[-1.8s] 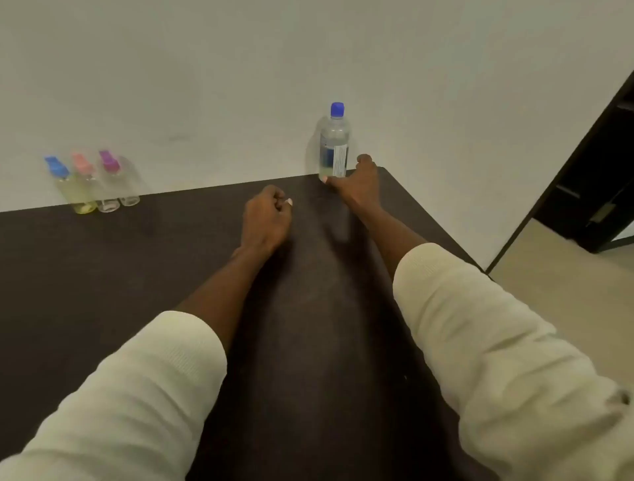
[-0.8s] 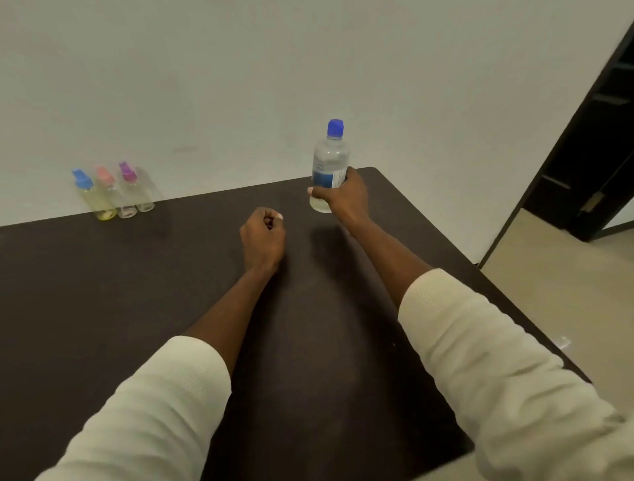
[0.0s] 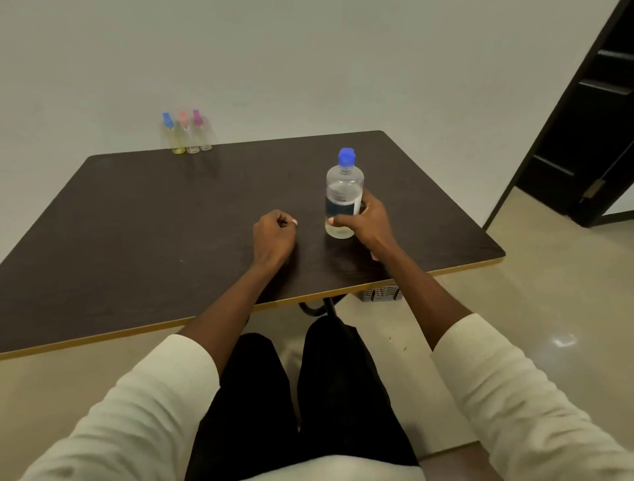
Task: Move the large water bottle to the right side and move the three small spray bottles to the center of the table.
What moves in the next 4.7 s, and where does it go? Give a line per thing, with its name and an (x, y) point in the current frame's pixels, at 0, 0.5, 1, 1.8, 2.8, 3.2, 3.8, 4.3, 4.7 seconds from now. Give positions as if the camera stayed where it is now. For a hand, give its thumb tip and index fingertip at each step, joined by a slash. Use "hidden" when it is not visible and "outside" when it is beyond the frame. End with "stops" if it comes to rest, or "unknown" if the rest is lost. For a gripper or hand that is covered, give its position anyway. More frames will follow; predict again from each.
large clear water bottle: (344, 198) (354, 207) stops
blue water bottle cap: (347, 157) (359, 166) stops
small clear bottle of the purple sprayer: (202, 138) (202, 138) (202, 138) (202, 138) (211, 135) (218, 147) (239, 234) (249, 239) (247, 237)
purple spray cap with tube: (197, 117) (197, 117) (197, 117) (197, 117) (207, 119) (220, 128) (236, 205) (245, 210) (243, 209)
small spray bottle with pink cap: (188, 133) (188, 133) (188, 133) (188, 133) (186, 128) (183, 139) (206, 222) (222, 230) (222, 228)
left hand: (291, 220)/(294, 221) (310, 225)/(311, 227) (287, 213)/(290, 217) (192, 156)/(184, 153) (193, 133)/(178, 125) (193, 140)/(179, 136) (217, 232)/(199, 212) (230, 242)/(218, 224) (229, 240)/(215, 221)
right hand: (331, 221)/(343, 195) (348, 233)/(351, 204) (332, 210)/(349, 202) (208, 157)/(219, 152) (207, 139)/(215, 135) (213, 149)/(216, 147) (233, 234)/(230, 224) (248, 240)/(241, 231) (248, 240)/(242, 233)

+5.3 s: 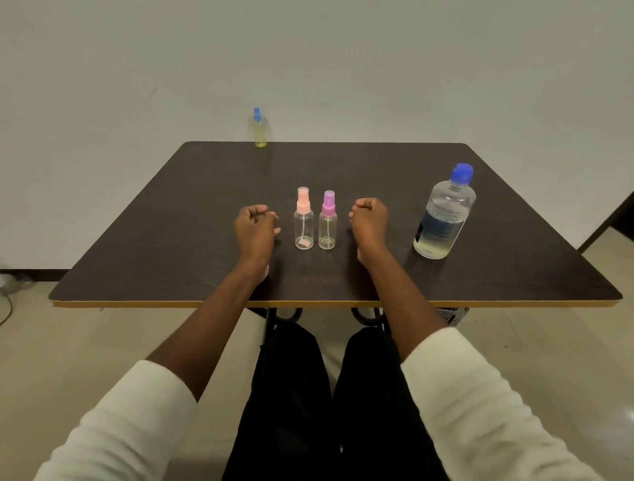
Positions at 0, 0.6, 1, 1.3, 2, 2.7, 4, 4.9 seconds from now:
small clear bottle of the purple sprayer: (327, 231) (327, 231) (327, 231) (327, 231) (327, 231) (327, 231) (327, 231) (381, 238)
purple spray cap with tube: (329, 202) (329, 202) (329, 202) (329, 202) (329, 202) (329, 202) (329, 202) (385, 205)
small yellow spray bottle with blue cap: (260, 128) (260, 128) (259, 127) (262, 128) (265, 170) (279, 221) stops
left hand: (271, 216)/(266, 209) (264, 149)/(249, 149) (273, 133)/(251, 126) (268, 134)/(255, 127) (274, 178)/(264, 172) (284, 233)/(275, 215) (272, 227)/(259, 211) (376, 215)/(366, 191)
right hand: (361, 214)/(355, 204) (329, 171)/(323, 172) (323, 160)/(319, 163) (324, 160)/(319, 163) (334, 189)/(329, 188) (351, 237)/(342, 230) (330, 233)/(346, 211) (377, 243)/(374, 228)

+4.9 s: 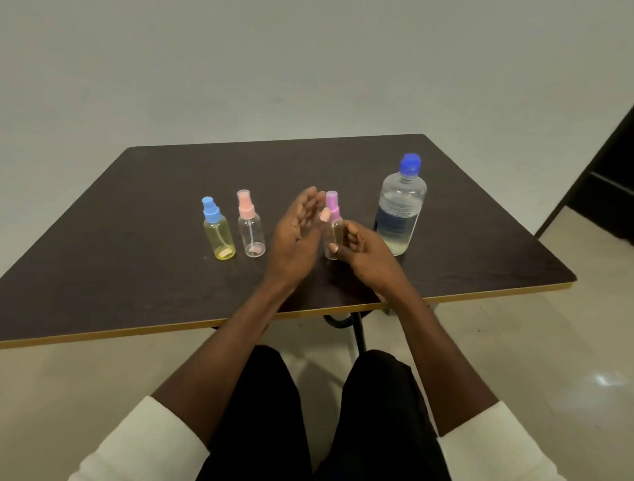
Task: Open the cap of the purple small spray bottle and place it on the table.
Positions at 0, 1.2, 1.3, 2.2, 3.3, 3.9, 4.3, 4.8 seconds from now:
small clear bottle of the purple sprayer: (334, 239) (326, 242) (327, 242) (296, 227) (230, 245) (233, 244) (267, 235) (325, 234)
purple spray cap with tube: (332, 204) (324, 205) (326, 205) (213, 144) (149, 238) stops
left hand: (324, 215)/(312, 190) (326, 214)/(324, 200) (328, 219)/(321, 199) (225, 154)/(212, 150) (155, 229)/(143, 245) (159, 230)/(128, 230) (187, 232)/(178, 235) (304, 233)/(304, 230)
right hand: (329, 246)/(324, 229) (318, 252)/(323, 237) (318, 252)/(324, 238) (283, 243)/(293, 216) (220, 262)/(226, 236) (224, 261)/(231, 235) (255, 248)/(266, 228) (318, 246)/(323, 228)

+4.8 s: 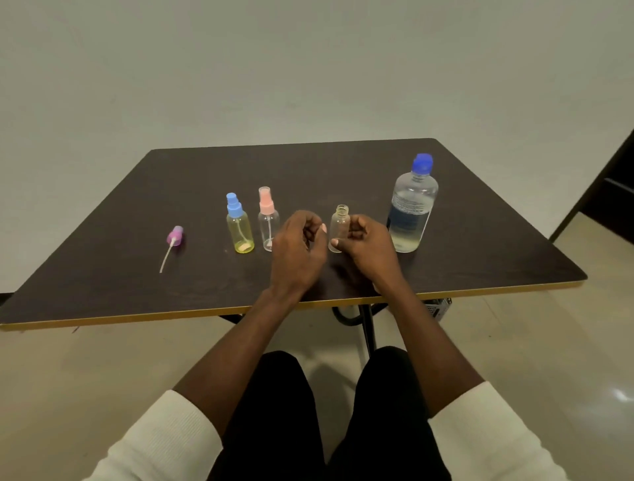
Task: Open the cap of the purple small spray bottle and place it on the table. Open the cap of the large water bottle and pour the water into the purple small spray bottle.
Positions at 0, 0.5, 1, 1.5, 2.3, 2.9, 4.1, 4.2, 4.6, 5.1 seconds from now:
large clear water bottle: (411, 209) (411, 209) (409, 205) (409, 204) (407, 205) (409, 205) (413, 204) (410, 204) (402, 206) (383, 207)
blue water bottle cap: (422, 164) (422, 164) (422, 159) (421, 163) (420, 161) (454, 152) hidden hidden hidden (446, 219)
left hand: (321, 227)/(320, 224) (320, 220)/(317, 215) (441, 219)/(398, 189) (436, 220)/(397, 194) (435, 218)/(395, 193) (434, 217)/(397, 193) (358, 224)/(323, 200) (359, 229)/(319, 198) (351, 228)/(340, 211) (351, 223)/(337, 208)
right hand: (333, 240)/(337, 223) (357, 231)/(364, 219) (399, 162)/(423, 155) (420, 174)/(420, 150) (415, 169)/(422, 154) (452, 157)/(462, 151) (393, 200)/(432, 178) (391, 195)/(427, 175) (385, 200)/(407, 182) (365, 213)/(381, 176)

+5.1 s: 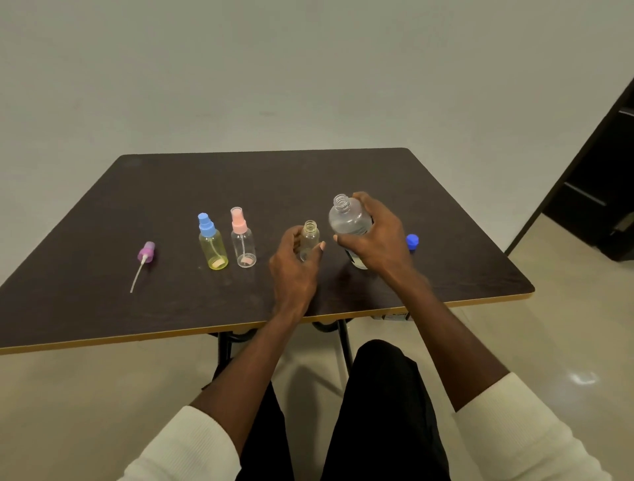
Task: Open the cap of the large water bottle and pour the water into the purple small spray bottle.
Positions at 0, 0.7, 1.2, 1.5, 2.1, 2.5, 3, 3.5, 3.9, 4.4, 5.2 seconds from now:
large clear water bottle: (353, 228) (346, 227) (346, 229) (346, 227) (350, 223) (352, 221) (352, 218) stops
right hand: (335, 235)/(350, 199) (331, 242)/(338, 197) (332, 247)/(334, 199) (334, 244)/(334, 197) (336, 244)/(333, 197) (338, 242)/(330, 195) stops

